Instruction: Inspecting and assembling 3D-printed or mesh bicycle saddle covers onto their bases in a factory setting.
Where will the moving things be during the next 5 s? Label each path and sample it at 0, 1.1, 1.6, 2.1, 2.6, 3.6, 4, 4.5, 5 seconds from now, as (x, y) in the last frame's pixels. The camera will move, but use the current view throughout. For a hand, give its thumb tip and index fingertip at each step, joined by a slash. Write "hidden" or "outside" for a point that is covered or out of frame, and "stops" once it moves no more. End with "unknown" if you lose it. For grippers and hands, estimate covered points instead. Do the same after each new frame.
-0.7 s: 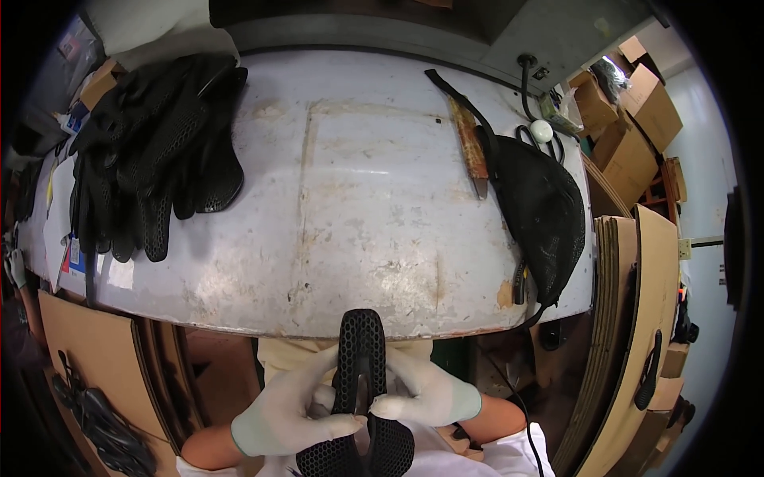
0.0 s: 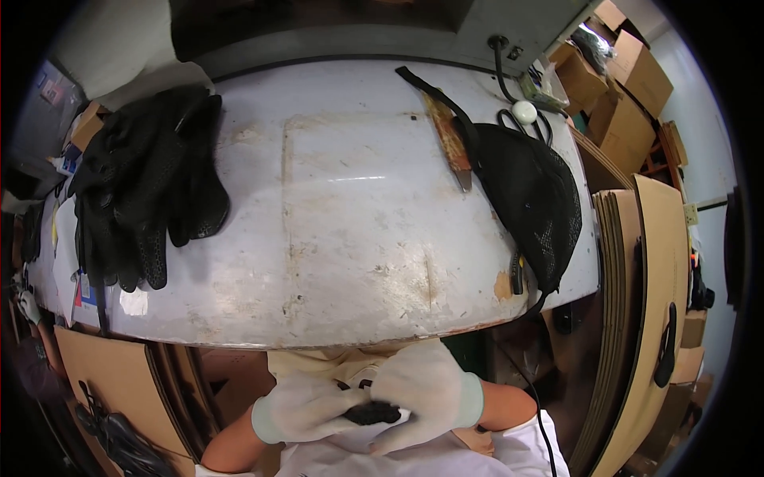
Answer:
black mesh bicycle saddle: (371, 409) (328, 400) (309, 391) (312, 408) (333, 403) (334, 382) (344, 356) (335, 352) (334, 347)
left hand: (355, 424)/(365, 395) (342, 424)/(338, 400) (338, 412)/(350, 396) (195, 437)/(247, 401) (245, 419)/(278, 391) (302, 428)/(309, 391) (326, 414)/(319, 366) (310, 399)/(315, 374) (323, 391)/(311, 368)
right hand: (362, 437)/(372, 393) (341, 443)/(368, 418) (343, 437)/(375, 414) (402, 423)/(413, 396) (436, 420)/(440, 389) (357, 404)/(386, 355) (364, 393)/(414, 360) (368, 381)/(423, 365) (361, 382)/(419, 364)

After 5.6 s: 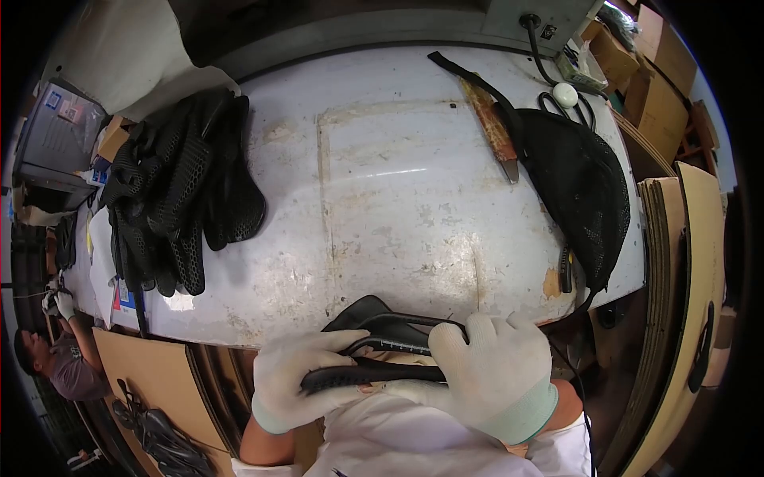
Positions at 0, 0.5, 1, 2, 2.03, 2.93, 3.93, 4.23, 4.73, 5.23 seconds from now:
black mesh bicycle saddle: (380, 348) (381, 349) (380, 351) (386, 325) (383, 324) (393, 402) (408, 350) (409, 352) (403, 350) (397, 352)
left hand: (375, 397)/(340, 364) (381, 394)/(337, 365) (380, 393)/(336, 370) (416, 414)/(389, 321) (419, 415)/(391, 322) (372, 432)/(386, 415) (417, 412)/(413, 370) (414, 411)/(420, 365) (416, 408)/(414, 374) (416, 414)/(412, 369)
right hand: (390, 387)/(460, 362) (398, 383)/(456, 366) (396, 385)/(457, 370) (418, 360)/(398, 339) (425, 359)/(397, 334) (424, 428)/(435, 393) (411, 395)/(434, 349) (419, 389)/(441, 348) (433, 393)/(437, 368) (430, 390)/(425, 361)

